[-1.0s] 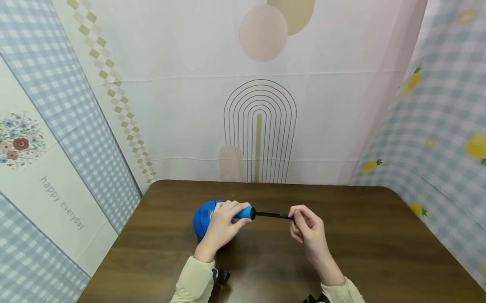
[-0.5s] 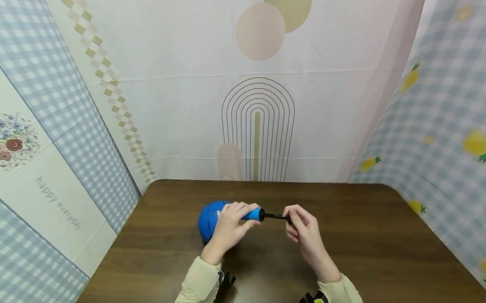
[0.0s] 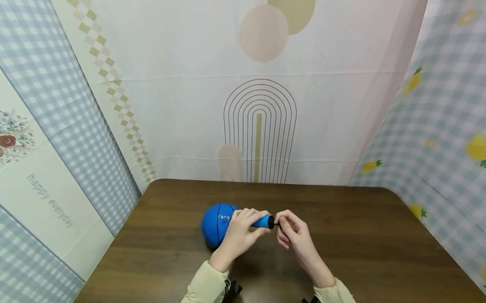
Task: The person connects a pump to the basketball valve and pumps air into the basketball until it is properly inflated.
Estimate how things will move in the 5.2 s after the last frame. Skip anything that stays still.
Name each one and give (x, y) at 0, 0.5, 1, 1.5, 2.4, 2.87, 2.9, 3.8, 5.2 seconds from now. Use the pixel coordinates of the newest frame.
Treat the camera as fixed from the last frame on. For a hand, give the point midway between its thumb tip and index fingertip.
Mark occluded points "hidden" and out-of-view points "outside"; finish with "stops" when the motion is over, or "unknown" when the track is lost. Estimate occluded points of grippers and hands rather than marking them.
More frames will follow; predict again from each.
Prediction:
small blue basketball: (219, 225) (209, 221) (215, 221) (219, 223) (221, 224) (212, 221) (211, 220) (212, 221) (207, 219)
blue and black hand pump: (264, 221) (245, 211) (256, 215) (263, 221) (260, 223) (248, 220) (247, 220) (251, 214) (244, 211)
left hand: (271, 221) (253, 213) (262, 216) (269, 221) (268, 221) (255, 218) (254, 217) (258, 214) (251, 210)
right hand: (279, 220) (291, 213) (288, 216) (280, 221) (276, 221) (287, 221) (289, 221) (290, 214) (292, 214)

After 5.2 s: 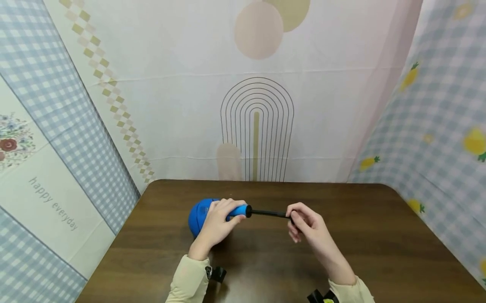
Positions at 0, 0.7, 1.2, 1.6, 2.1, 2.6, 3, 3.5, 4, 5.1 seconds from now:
small blue basketball: (206, 219) (207, 218) (215, 222) (206, 219) (219, 220) (215, 219) (219, 222) (206, 219) (213, 220) (210, 220)
blue and black hand pump: (242, 210) (245, 211) (260, 219) (244, 211) (263, 220) (253, 214) (264, 221) (245, 212) (254, 219) (250, 216)
left hand: (249, 210) (252, 212) (267, 219) (252, 210) (270, 219) (261, 214) (270, 220) (253, 213) (261, 218) (258, 216)
right hand: (290, 213) (285, 213) (272, 221) (292, 213) (275, 220) (291, 214) (276, 218) (286, 216) (275, 223) (278, 227)

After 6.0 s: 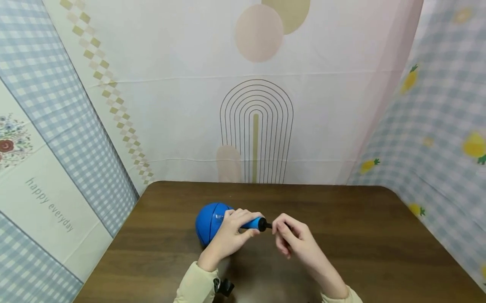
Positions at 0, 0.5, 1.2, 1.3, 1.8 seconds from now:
blue and black hand pump: (256, 223) (244, 214) (257, 222) (251, 219) (250, 218)
left hand: (264, 223) (252, 214) (262, 221) (258, 218) (256, 218)
right hand: (278, 228) (285, 224) (274, 223) (280, 221) (279, 219)

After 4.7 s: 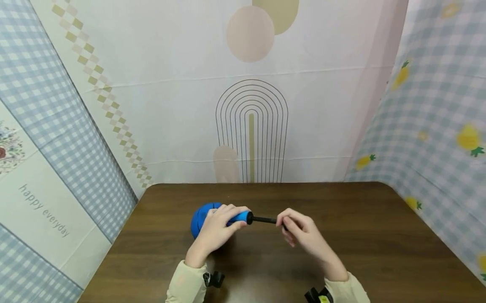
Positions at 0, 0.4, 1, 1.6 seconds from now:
blue and black hand pump: (244, 217) (245, 216) (240, 213) (255, 221)
left hand: (251, 216) (252, 215) (247, 212) (262, 220)

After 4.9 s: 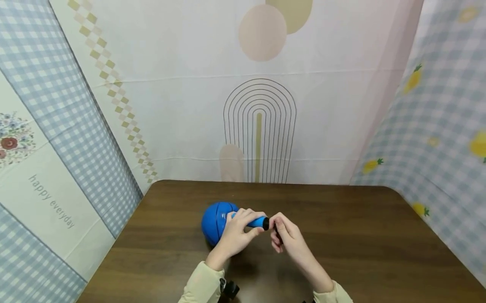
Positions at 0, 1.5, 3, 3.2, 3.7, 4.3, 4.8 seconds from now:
small blue basketball: (220, 223) (215, 221) (213, 220) (220, 224) (211, 220) (215, 221) (218, 222)
blue and black hand pump: (260, 222) (256, 217) (251, 213) (264, 222) (246, 213) (254, 218) (259, 223)
left hand: (267, 221) (262, 216) (260, 214) (270, 221) (256, 214) (260, 218) (267, 223)
right hand: (275, 223) (279, 217) (285, 216) (277, 220) (286, 218) (275, 223) (270, 226)

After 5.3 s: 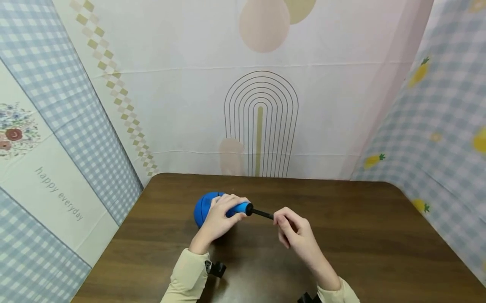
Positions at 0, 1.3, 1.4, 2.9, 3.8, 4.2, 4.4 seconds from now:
blue and black hand pump: (244, 208) (251, 210) (247, 207) (255, 212) (248, 207) (260, 217) (259, 216)
left hand: (253, 209) (259, 210) (255, 207) (261, 211) (256, 207) (266, 216) (265, 215)
right hand: (275, 221) (281, 221) (284, 220) (279, 220) (287, 215) (272, 219) (272, 220)

